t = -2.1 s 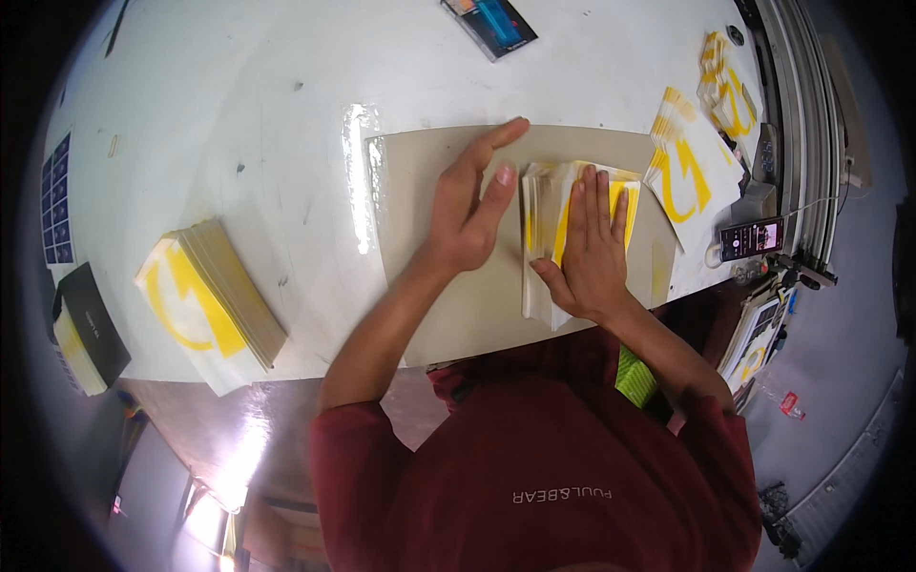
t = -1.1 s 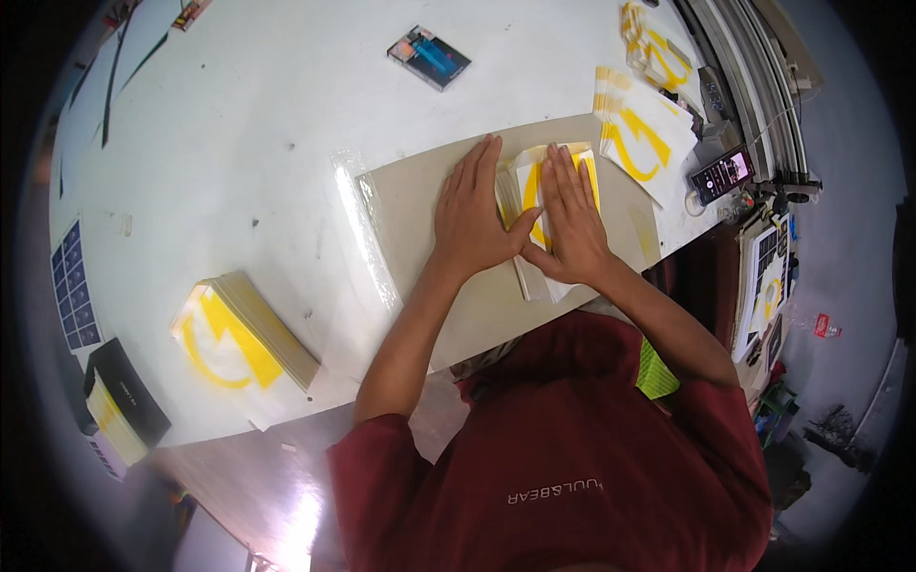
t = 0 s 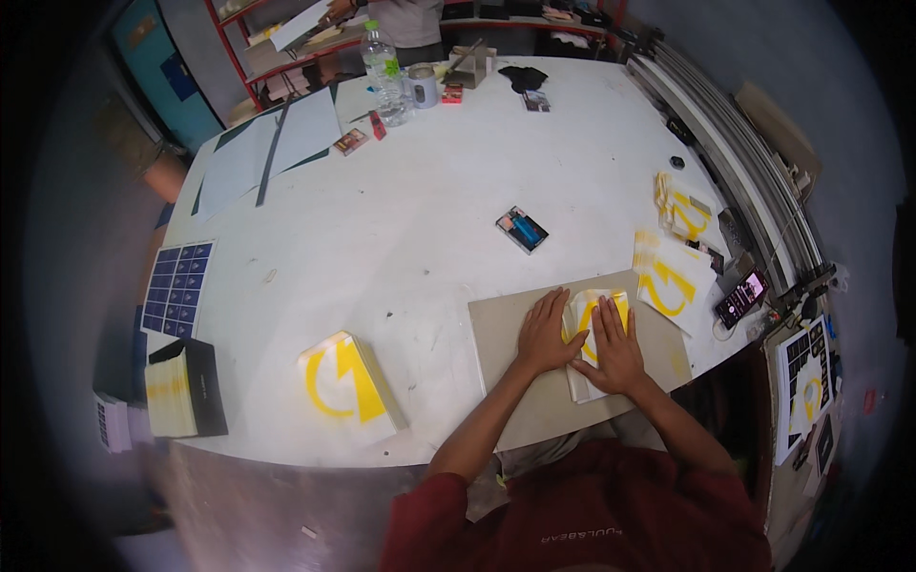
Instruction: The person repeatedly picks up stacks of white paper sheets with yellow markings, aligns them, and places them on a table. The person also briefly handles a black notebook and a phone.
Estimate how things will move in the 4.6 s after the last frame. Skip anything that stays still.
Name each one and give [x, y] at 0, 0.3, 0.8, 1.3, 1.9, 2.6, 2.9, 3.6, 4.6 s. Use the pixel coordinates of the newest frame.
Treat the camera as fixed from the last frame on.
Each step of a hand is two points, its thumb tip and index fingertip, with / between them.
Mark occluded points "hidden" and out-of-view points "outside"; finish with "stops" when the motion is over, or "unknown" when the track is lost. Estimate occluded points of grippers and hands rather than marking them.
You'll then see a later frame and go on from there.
stack of white sheets with yellow logo: [597, 340] [598, 339] [601, 335] [588, 338] [616, 333] [606, 343] [614, 347] [617, 334] [325, 412]
left hand: [583, 332]/[564, 289] [581, 328]/[561, 285] [577, 328]/[530, 307] [591, 338]/[569, 342] [627, 364]/[572, 330] [622, 379]/[551, 333] [593, 357]/[574, 329] [590, 372]/[565, 320] [296, 419]/[311, 418]
right hand: [572, 364]/[599, 308] [584, 369]/[603, 315] [636, 325]/[640, 306] [604, 334]/[592, 335] [627, 366]/[621, 317] [613, 372]/[611, 315] [617, 359]/[607, 333] [628, 337]/[616, 314] [361, 418]/[366, 405]

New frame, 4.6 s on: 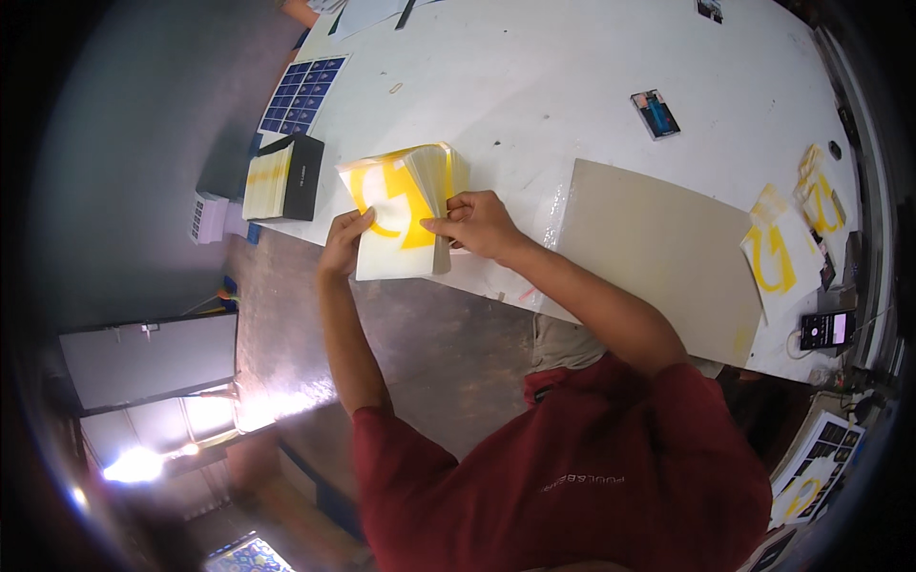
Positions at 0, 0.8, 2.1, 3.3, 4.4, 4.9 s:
stack of white sheets with yellow logo: [398, 212] [412, 200] [554, 267] [647, 329] [659, 317] [657, 311]
stack of white sheets with yellow logo: [441, 179] [452, 208] [566, 199] [682, 248] [689, 235] [690, 234]
left hand: [370, 212]/[386, 216] [395, 201]/[410, 203] [523, 241]/[533, 210] [638, 323]/[647, 230] [655, 270]/[672, 225] [649, 287]/[645, 205]
right hand: [425, 224]/[437, 217] [440, 211]/[471, 211] [599, 282]/[598, 216] [649, 308]/[695, 254] [652, 299]/[698, 251] [678, 300]/[722, 242]

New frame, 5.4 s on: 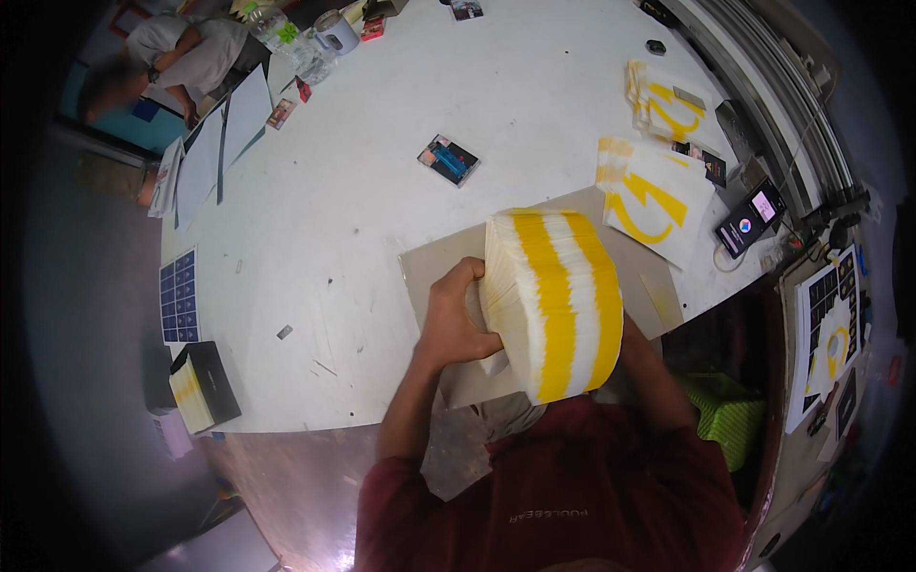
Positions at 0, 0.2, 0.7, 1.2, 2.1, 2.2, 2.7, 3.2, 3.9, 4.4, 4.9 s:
stack of white sheets with yellow logo: [563, 340] [533, 319] [505, 311] [487, 312] [497, 319] [498, 320] [501, 316] [503, 312] stops
stack of white sheets with yellow logo: [544, 255] [519, 256] [492, 253] [473, 253] [479, 257] [480, 257] [484, 256] [487, 252] [489, 250] [487, 253] [498, 260]
left hand: [515, 323]/[490, 275] [495, 327]/[473, 277] [510, 344]/[486, 240] [527, 346]/[485, 237] unknown
right hand: [562, 316]/[557, 268] [554, 329]/[549, 278] [522, 379]/[539, 294] [509, 370]/[529, 267] [502, 283]/[505, 211] [511, 237]/[512, 180] [538, 197]/[494, 202] [540, 202]/[504, 203] [528, 199]/[514, 207] [543, 214]/[516, 213] [553, 224]/[520, 221]

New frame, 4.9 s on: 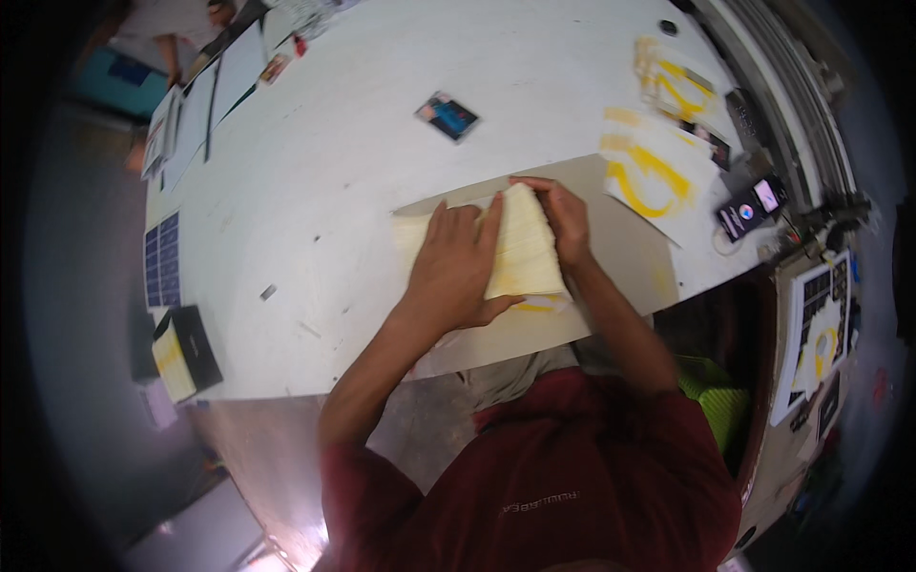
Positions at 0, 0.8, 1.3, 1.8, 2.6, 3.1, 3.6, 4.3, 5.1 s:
stack of white sheets with yellow logo: [504, 272] [495, 267] [492, 266] [410, 261] [271, 287] [269, 285] [272, 283] [262, 289] [262, 292]
stack of white sheets with yellow logo: [494, 222] [505, 221] [511, 226] [432, 182] [304, 283] [304, 281] [304, 281] [304, 281] [301, 271]
left hand: [514, 296]/[492, 196] [495, 289]/[482, 193] [488, 283]/[489, 204] [386, 235]/[346, 193] [253, 277]/[272, 265] [254, 273]/[265, 268] [248, 268]/[263, 267] [286, 364]/[232, 306] [282, 354]/[238, 303]
right hand: [554, 187]/[518, 182] [734, 209]/[765, 203] [690, 271]/[717, 264] [696, 281]/[718, 274] [643, 267]/[658, 243] [618, 273]/[630, 245] [579, 286]/[587, 256] [328, 365]/[336, 332] [311, 345]/[316, 322]

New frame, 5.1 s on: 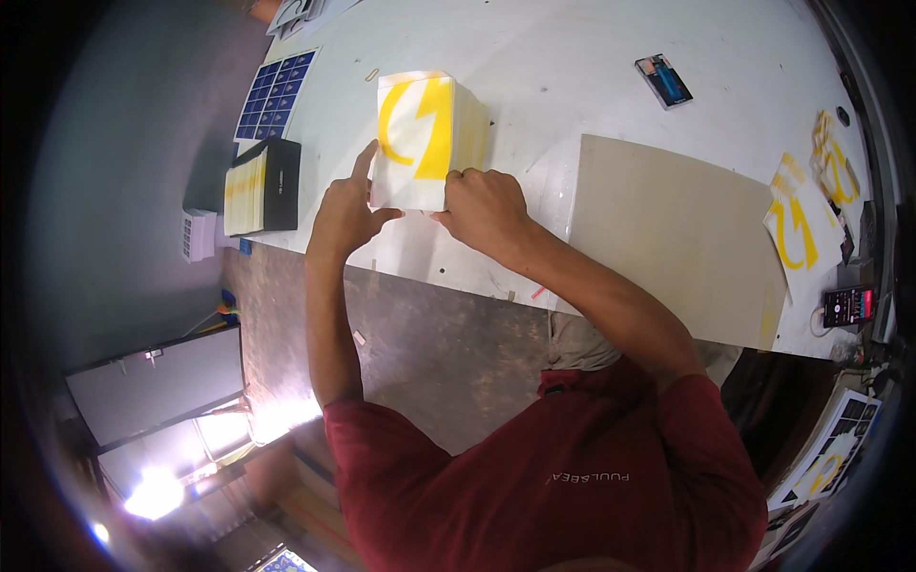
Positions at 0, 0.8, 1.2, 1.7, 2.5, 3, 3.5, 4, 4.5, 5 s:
stack of white sheets with yellow logo: [415, 143] [414, 145] [416, 146] [415, 146] [426, 144] [442, 149] [439, 146] [417, 141] stops
stack of white sheets with yellow logo: [465, 143] [466, 154] [468, 156] [466, 155] [475, 171] stops
left hand: [398, 218]/[375, 145] [366, 104]/[409, 111] [365, 112]/[404, 122] [360, 133]/[399, 143] [415, 133]/[417, 110] [428, 137]/[434, 116] [428, 140]/[431, 120] [409, 129]/[411, 111] [370, 139]/[366, 117] [786, 555]/[809, 534]
right hand: [443, 221]/[461, 200] [504, 81]/[501, 109] [494, 108]/[480, 124] [479, 138]/[463, 151] [447, 137]/[451, 118] [461, 143]/[466, 128] [457, 146]/[459, 126] [639, 229]/[630, 218] [655, 232]/[639, 228] [645, 230]/[638, 229]

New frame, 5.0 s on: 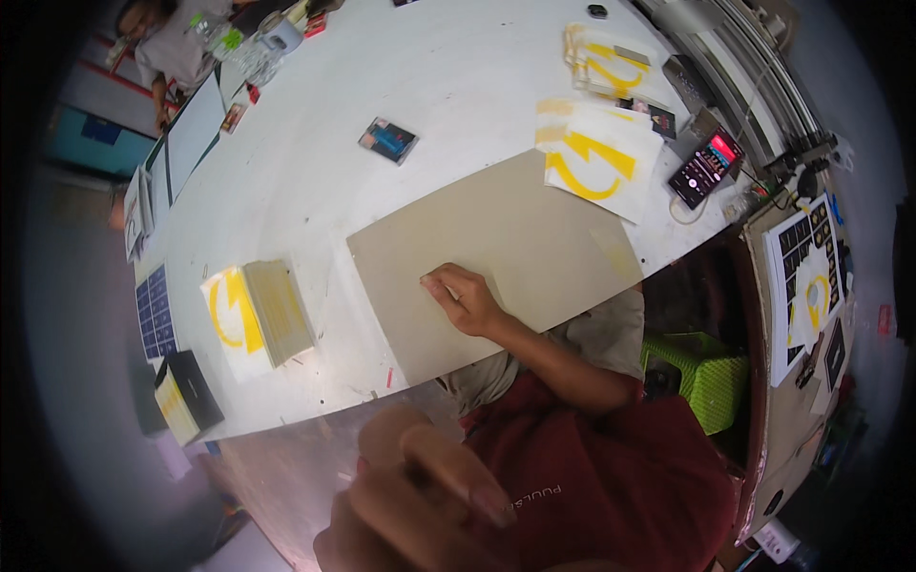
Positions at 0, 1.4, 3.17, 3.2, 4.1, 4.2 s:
left hand: outside [206, 383]/[174, 391] [206, 394]/[180, 400] [206, 396]/[181, 403] [277, 365]/[254, 370] [283, 362]/[261, 369]
right hand: [430, 283]/[429, 283] [446, 281]/[444, 276] [621, 239]/[639, 223] [643, 233]/[664, 216] [669, 222]/[676, 218] [666, 224]/[673, 219]

